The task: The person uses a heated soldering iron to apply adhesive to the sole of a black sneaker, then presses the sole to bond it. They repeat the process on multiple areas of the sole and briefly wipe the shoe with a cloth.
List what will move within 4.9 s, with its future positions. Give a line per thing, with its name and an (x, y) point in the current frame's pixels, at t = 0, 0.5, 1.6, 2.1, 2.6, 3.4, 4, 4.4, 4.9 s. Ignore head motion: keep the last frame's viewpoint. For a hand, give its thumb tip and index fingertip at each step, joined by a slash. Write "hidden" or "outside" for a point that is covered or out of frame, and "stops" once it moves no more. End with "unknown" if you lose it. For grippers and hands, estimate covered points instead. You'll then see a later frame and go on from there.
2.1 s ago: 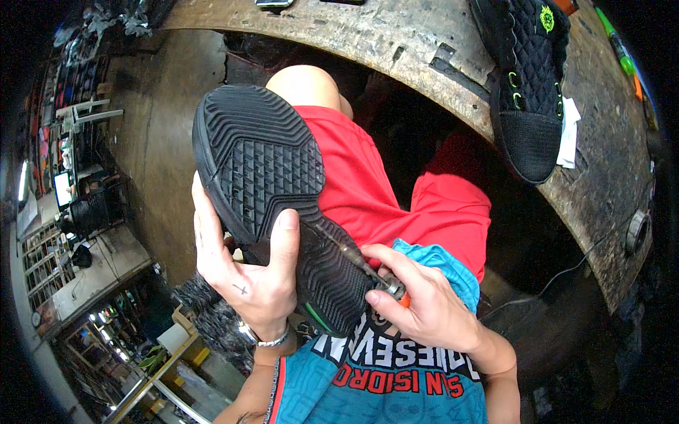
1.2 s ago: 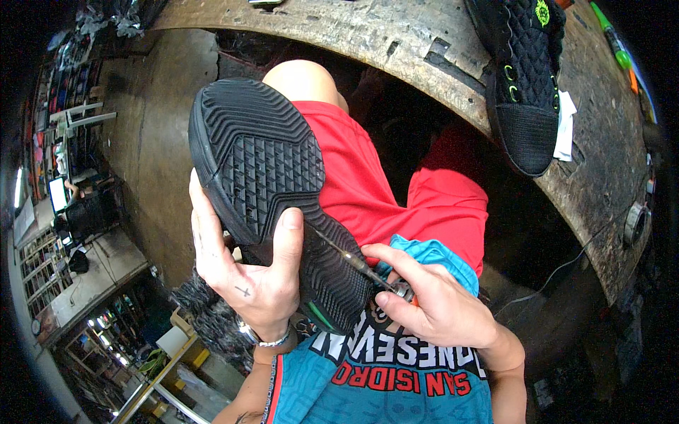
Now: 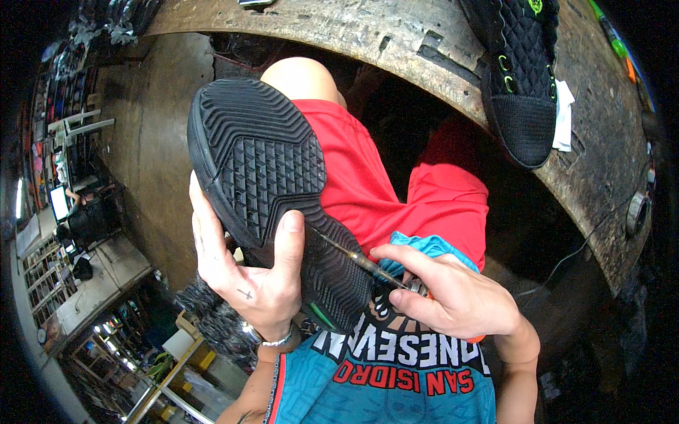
black sneaker: (281, 206) (280, 205) (281, 205) (282, 205) (284, 206) (285, 205) (270, 208) (264, 203) (266, 201)
left hand: (292, 210)/(197, 169) (288, 207)/(196, 168) (289, 210)/(197, 168) (285, 210)/(202, 164) (287, 211)/(204, 164) (285, 209)/(205, 162) (237, 214)/(219, 156) (224, 208)/(232, 155) (201, 205)/(230, 144)
right hand: (393, 296)/(380, 255) (384, 288)/(367, 250) (390, 292)/(371, 250) (378, 290)/(370, 246) (390, 293)/(375, 251) (384, 290)/(373, 241) (386, 306)/(376, 255) stops

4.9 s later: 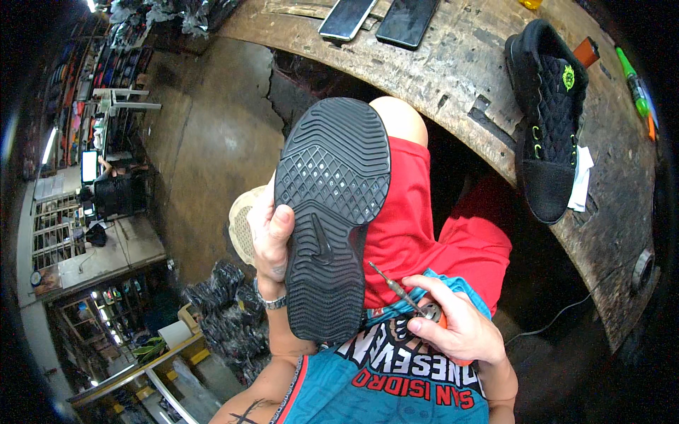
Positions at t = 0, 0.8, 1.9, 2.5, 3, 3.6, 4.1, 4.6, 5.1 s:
black sneaker: (329, 217) (330, 217) (340, 224) (323, 214) (321, 213) (343, 222) (368, 230) (375, 231) (377, 232)
orange-handled soldering iron: (432, 314) (436, 311) (429, 288) (403, 323) (386, 328) (425, 319) (451, 300) (439, 294) (440, 292)
left hand: (279, 207)/(301, 161) (291, 200)/(302, 154) (301, 190)/(308, 149) (278, 172)/(308, 156) (273, 170)/(308, 147) (268, 185)/(302, 149) (331, 202)/(310, 145) (355, 214)/(327, 149) (365, 224)/(326, 148)
right hand: (408, 325)/(407, 282) (411, 319)/(409, 280) (404, 282)/(415, 247) (383, 332)/(390, 293) (367, 341)/(374, 306) (402, 319)/(405, 284) (429, 300)/(432, 263) (420, 281)/(422, 251) (418, 284)/(420, 254)

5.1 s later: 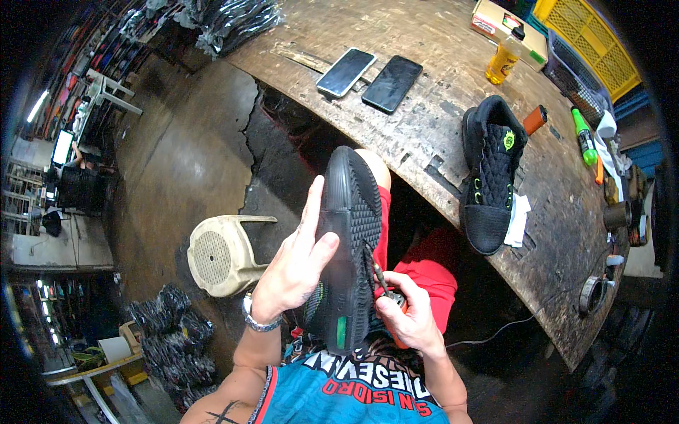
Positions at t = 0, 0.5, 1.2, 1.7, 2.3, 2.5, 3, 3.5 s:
black sneaker: (346, 250) (321, 244) (316, 244) (306, 245) (313, 247) (315, 245) (322, 248) (330, 245)
orange-handled soldering iron: (396, 301) (385, 312) (384, 313) (522, 309) (556, 236) stops
white cloth: (519, 220) (519, 220) (519, 220) (519, 220) (519, 220) (517, 220) (547, 258) (368, 325)
left hand: (339, 241)/(312, 180) (309, 249)/(299, 174) (299, 245)/(304, 185) (284, 242)/(286, 192) (295, 244)/(291, 186) (298, 244)/(293, 185) (312, 251)/(291, 186) (327, 258)/(309, 180)
right hand: (374, 302)/(376, 280) (357, 319)/(357, 288) (359, 321)/(361, 296) (509, 329)/(515, 271) (534, 248)/(559, 228) (520, 223)/(529, 218) (556, 245)/(552, 245) (371, 310)/(368, 293)

